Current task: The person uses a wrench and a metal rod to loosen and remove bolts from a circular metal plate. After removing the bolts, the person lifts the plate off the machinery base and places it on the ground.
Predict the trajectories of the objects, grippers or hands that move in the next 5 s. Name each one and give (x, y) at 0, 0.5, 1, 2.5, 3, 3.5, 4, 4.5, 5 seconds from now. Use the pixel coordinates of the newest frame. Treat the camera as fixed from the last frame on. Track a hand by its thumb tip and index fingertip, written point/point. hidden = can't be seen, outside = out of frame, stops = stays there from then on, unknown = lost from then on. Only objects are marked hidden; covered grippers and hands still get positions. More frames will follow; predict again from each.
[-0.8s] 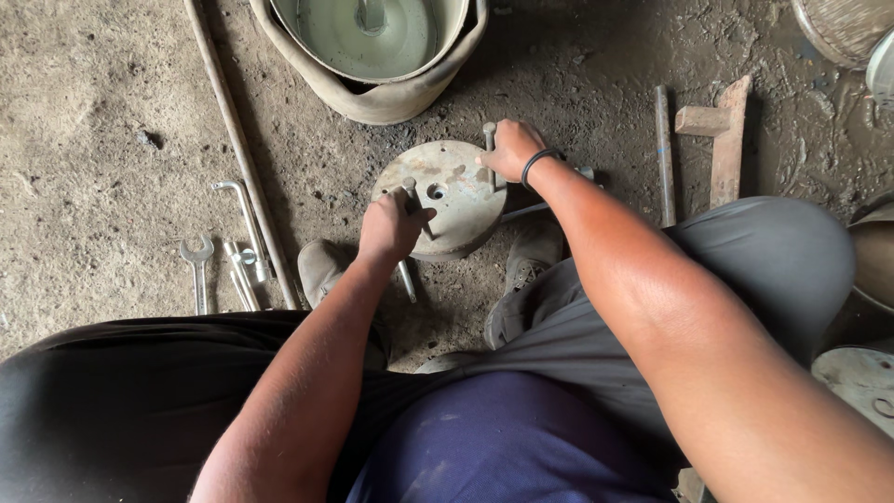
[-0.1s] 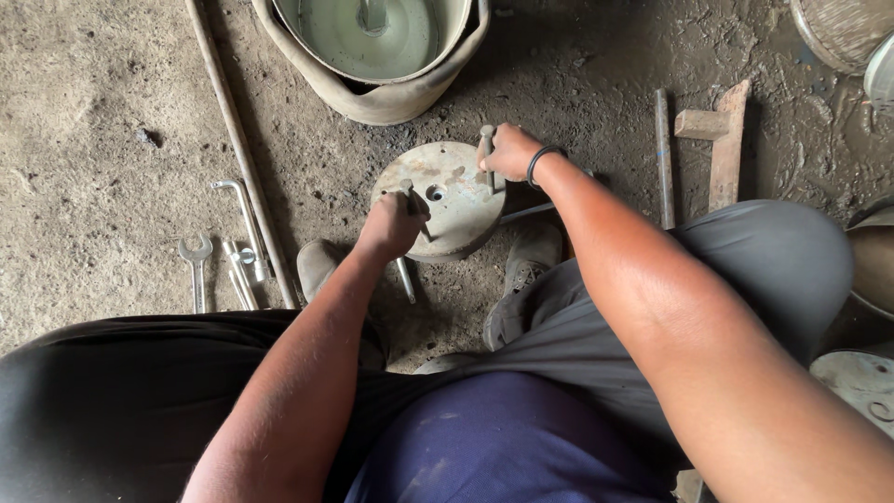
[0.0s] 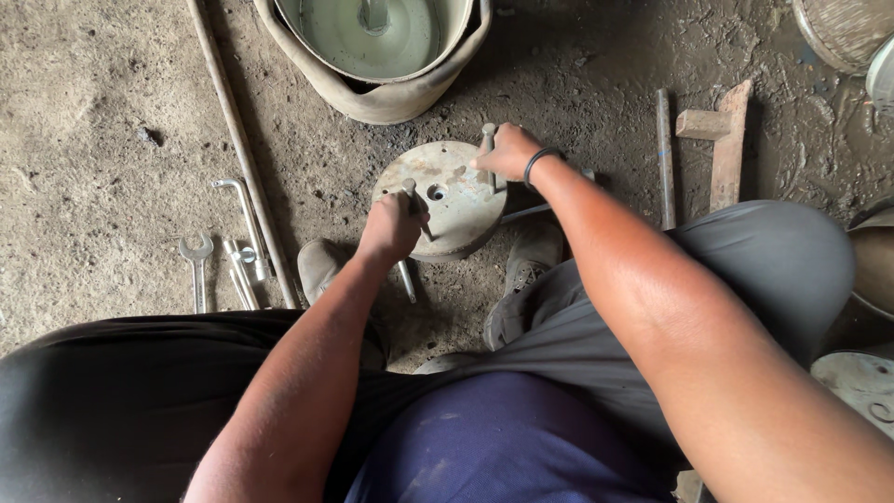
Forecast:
left hand: (428, 216)/(420, 215) (428, 217)/(419, 218) (429, 214)/(419, 213) (427, 213)/(422, 211) (426, 210)/(419, 218) (431, 211)/(420, 217) (427, 203)/(412, 203) (428, 197)/(416, 201) (427, 195)/(418, 196)

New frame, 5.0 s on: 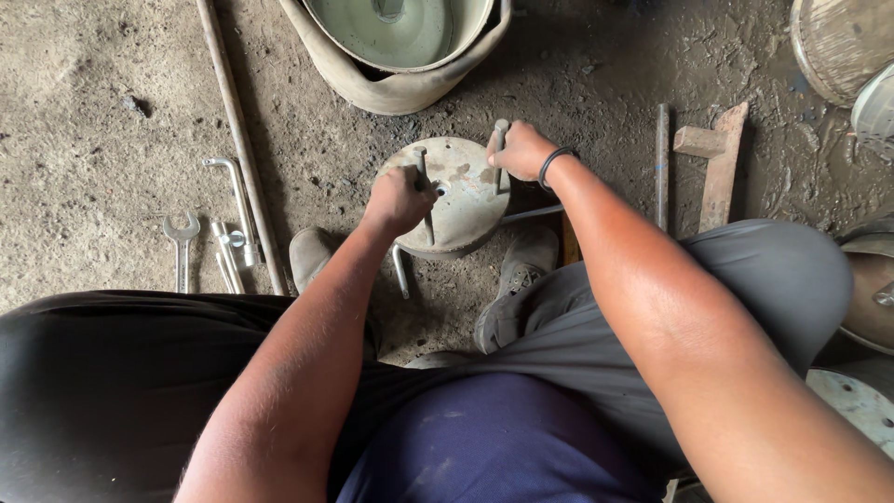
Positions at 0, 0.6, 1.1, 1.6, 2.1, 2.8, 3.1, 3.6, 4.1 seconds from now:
long hex-head metal bolt: (425, 193) (426, 192) (426, 192) (428, 192) (427, 192) (430, 191) (431, 190) (396, 145) hidden
long hex-head metal bolt: (499, 155) (499, 154) (498, 155) (499, 156) (496, 156) (495, 156) (500, 151) (419, 141) hidden
left hand: (433, 190)/(423, 189) (435, 191)/(425, 190) (435, 190)/(425, 191) (435, 191)/(426, 193) (437, 192)/(426, 193) (436, 186)/(430, 189) (437, 186)/(432, 190) (410, 132)/(410, 142) unknown
right hand: (489, 161)/(496, 157) (487, 157)/(491, 157) (488, 158)/(491, 157) (490, 158)/(491, 161) (487, 160)/(485, 160) (480, 154)/(500, 151) (491, 150)/(492, 150) (416, 99)/(415, 121) (343, 169)/(361, 184)

